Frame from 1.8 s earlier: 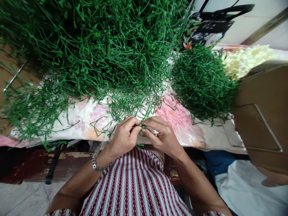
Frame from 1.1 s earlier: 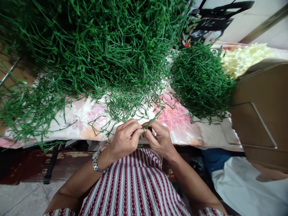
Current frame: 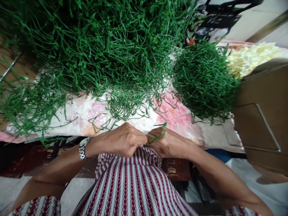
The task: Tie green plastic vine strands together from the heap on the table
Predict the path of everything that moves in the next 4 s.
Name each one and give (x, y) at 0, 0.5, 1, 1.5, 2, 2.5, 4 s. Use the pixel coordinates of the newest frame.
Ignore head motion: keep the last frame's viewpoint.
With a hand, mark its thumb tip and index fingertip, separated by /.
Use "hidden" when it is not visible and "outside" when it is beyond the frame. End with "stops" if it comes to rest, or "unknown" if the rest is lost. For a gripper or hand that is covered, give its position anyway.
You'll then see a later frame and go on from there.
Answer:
green plastic vine sprig: (151, 139) (144, 120) (142, 128) (136, 127) (144, 123) (147, 126) (144, 126)
left hand: (133, 140)/(134, 148) (142, 122)/(140, 127) (146, 121)/(139, 127) (140, 118)/(134, 124) (144, 118)/(140, 125) (148, 123)/(145, 129) (152, 121)/(152, 125)
right hand: (150, 143)/(152, 147) (145, 124)/(143, 129) (141, 128)/(143, 132) (147, 126)/(146, 132) (146, 120)/(143, 124) (146, 131)/(146, 134) (142, 128)/(143, 127)

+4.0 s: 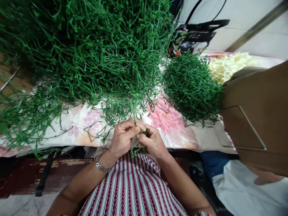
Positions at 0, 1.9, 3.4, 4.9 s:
bunch of green plastic vine strands: hidden hidden (106, 121) (136, 120)
left hand: (142, 126)/(143, 130) (23, 118)/(21, 124) (100, 121)/(96, 127) (122, 123)/(132, 120)
right hand: (135, 133)/(136, 132) (181, 65)/(186, 52) (122, 111)/(120, 104) (141, 120)/(137, 118)

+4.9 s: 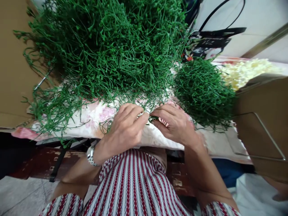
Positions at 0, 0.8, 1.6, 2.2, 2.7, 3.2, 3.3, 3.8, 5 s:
bunch of green plastic vine strands: (150, 118) (156, 123) (159, 129) (160, 136) (156, 136) (154, 151) (153, 147) (159, 135) (156, 133)
left hand: (138, 120)/(147, 118) (153, 122)/(157, 123) (156, 127)/(159, 130) (159, 131)/(160, 133) (153, 132)/(153, 135) (146, 141)/(146, 150) (151, 139)/(154, 146) (153, 131)/(154, 136) (152, 129)/(154, 132)
right hand: (154, 119)/(150, 117) (160, 124)/(159, 123) (162, 129)/(161, 123) (161, 133)/(160, 128) (160, 133)/(158, 132) (162, 148)/(164, 154) (165, 143)/(163, 144) (159, 134)/(156, 131) (158, 132)/(156, 132)

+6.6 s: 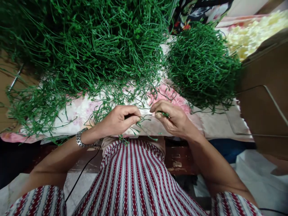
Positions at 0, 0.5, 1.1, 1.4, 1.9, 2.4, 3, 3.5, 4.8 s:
bunch of green plastic vine strands: (142, 122) (143, 120) (145, 121) (146, 121) (147, 124) (144, 123) (147, 117) (147, 117) hidden
left hand: (139, 119)/(139, 123) (140, 114)/(141, 115) (143, 120)/(138, 126) (142, 119)/(135, 124) (142, 125)/(138, 131) (138, 124)/(133, 131) (137, 118)/(135, 124) (138, 118)/(138, 121) (150, 97)/(148, 107)
right hand: (154, 116)/(154, 119) (138, 123)/(138, 122) (148, 122)/(144, 122) (146, 122)/(144, 121) (147, 124)/(145, 125) (149, 118)/(148, 122) (146, 117)/(144, 118) (147, 117)/(144, 118) (158, 103)/(154, 95)

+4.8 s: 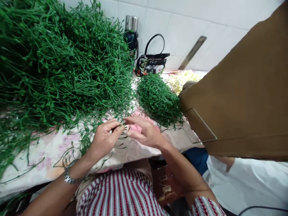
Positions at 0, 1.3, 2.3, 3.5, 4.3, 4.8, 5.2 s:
small bundle of green plastic vine strands: hidden (115, 144) (114, 145) (125, 129) (120, 135) (126, 144) (142, 121)
left hand: (123, 126)/(122, 133) (112, 142)/(113, 142) (112, 144)/(111, 148) (120, 128)/(120, 134) (118, 136)/(115, 142) (109, 145)/(114, 150) (114, 129)/(109, 132)
right hand: (129, 129)/(127, 123) (117, 143)/(118, 143) (116, 147)/(116, 145) (124, 131)/(126, 133) (118, 140)/(118, 135) (126, 141)/(123, 144) (138, 119)/(133, 122)

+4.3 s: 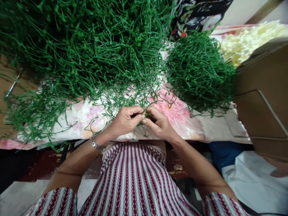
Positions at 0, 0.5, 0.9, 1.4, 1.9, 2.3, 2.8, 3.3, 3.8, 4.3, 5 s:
small bundle of green plastic vine strands: (145, 114) (150, 124) (179, 100) (145, 109) (142, 117) (136, 125) (224, 91) (170, 106) (153, 115) (162, 116) (153, 117)
left hand: (143, 114)/(140, 120) (133, 122)/(137, 128) (140, 106)/(134, 108) (142, 108)/(138, 111) (141, 109)/(139, 109) (144, 112)/(136, 113) (135, 106)/(129, 107) (119, 90)/(121, 86) (139, 122)/(149, 118) (139, 116)/(144, 116) (139, 118)/(144, 117)
right hand: (143, 119)/(143, 113) (150, 121)/(146, 124) (173, 97)/(165, 101) (137, 113)/(137, 107) (139, 118)/(137, 120) (137, 128)/(141, 130) (214, 89)/(205, 92) (160, 107)/(163, 113) (152, 111)/(150, 117) (150, 119)/(151, 103) (148, 117)/(145, 116)

